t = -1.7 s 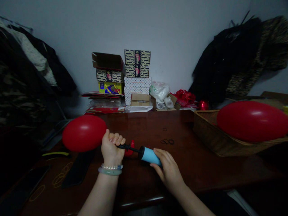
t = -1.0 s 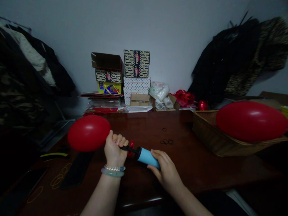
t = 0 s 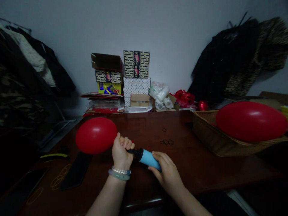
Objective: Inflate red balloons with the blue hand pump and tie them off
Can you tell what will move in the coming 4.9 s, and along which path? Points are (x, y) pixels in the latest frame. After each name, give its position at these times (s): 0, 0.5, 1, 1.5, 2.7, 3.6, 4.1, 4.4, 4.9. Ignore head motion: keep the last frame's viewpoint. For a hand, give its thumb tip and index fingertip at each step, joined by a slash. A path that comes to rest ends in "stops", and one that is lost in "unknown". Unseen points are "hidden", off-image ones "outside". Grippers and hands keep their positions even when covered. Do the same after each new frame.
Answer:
red balloon: (96, 136) (80, 140) (93, 136) (90, 138) (90, 137) (95, 137) (78, 141) (85, 138) (95, 137)
left hand: (120, 132)/(121, 145) (108, 131)/(107, 144) (117, 133)/(115, 145) (116, 133)/(114, 145) (115, 133)/(113, 145) (121, 133)/(120, 146) (108, 132)/(105, 144) (115, 133)/(113, 145) (121, 133)/(120, 146)
right hand: (151, 167)/(151, 155) (157, 165)/(156, 153) (154, 165)/(153, 154) (152, 166)/(152, 154) (152, 166)/(152, 154) (150, 167)/(150, 155) (156, 165)/(155, 153) (155, 165)/(154, 154) (151, 167)/(151, 155)

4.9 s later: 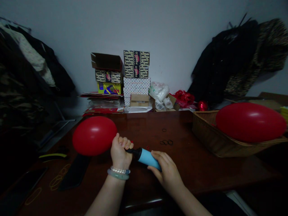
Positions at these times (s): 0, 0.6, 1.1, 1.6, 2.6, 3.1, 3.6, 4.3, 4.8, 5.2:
red balloon: (94, 136) (86, 137) (89, 139) (84, 137) (79, 143) (99, 135) (74, 143) (96, 138) (68, 144) (90, 137)
left hand: (121, 133)/(120, 146) (114, 132)/(113, 145) (117, 133)/(117, 145) (111, 132)/(110, 144) (110, 132)/(108, 144) (121, 133)/(121, 146) (108, 132)/(106, 144) (121, 133)/(121, 146) (104, 132)/(103, 144) (119, 133)/(119, 145)
right hand: (151, 167)/(151, 155) (154, 165)/(154, 154) (151, 166)/(151, 154) (156, 164)/(156, 153) (156, 164)/(156, 153) (151, 167)/(151, 155) (154, 165)/(154, 153) (151, 166)/(151, 155) (154, 165)/(153, 152) (152, 167)/(152, 154)

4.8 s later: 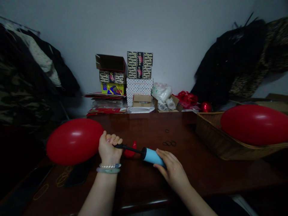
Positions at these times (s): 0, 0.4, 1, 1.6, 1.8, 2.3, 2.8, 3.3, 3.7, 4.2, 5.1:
red balloon: (75, 142) (96, 135) (82, 140) (102, 135) (98, 136) (83, 141) (100, 135) (84, 140) (92, 137) (91, 138) (95, 136)
left hand: (109, 130)/(108, 143) (123, 132)/(123, 144) (111, 131)/(110, 142) (127, 133)/(126, 145) (125, 133)/(124, 144) (114, 131)/(112, 143) (125, 133)/(124, 145) (114, 131)/(113, 143) (121, 132)/(119, 144) stops

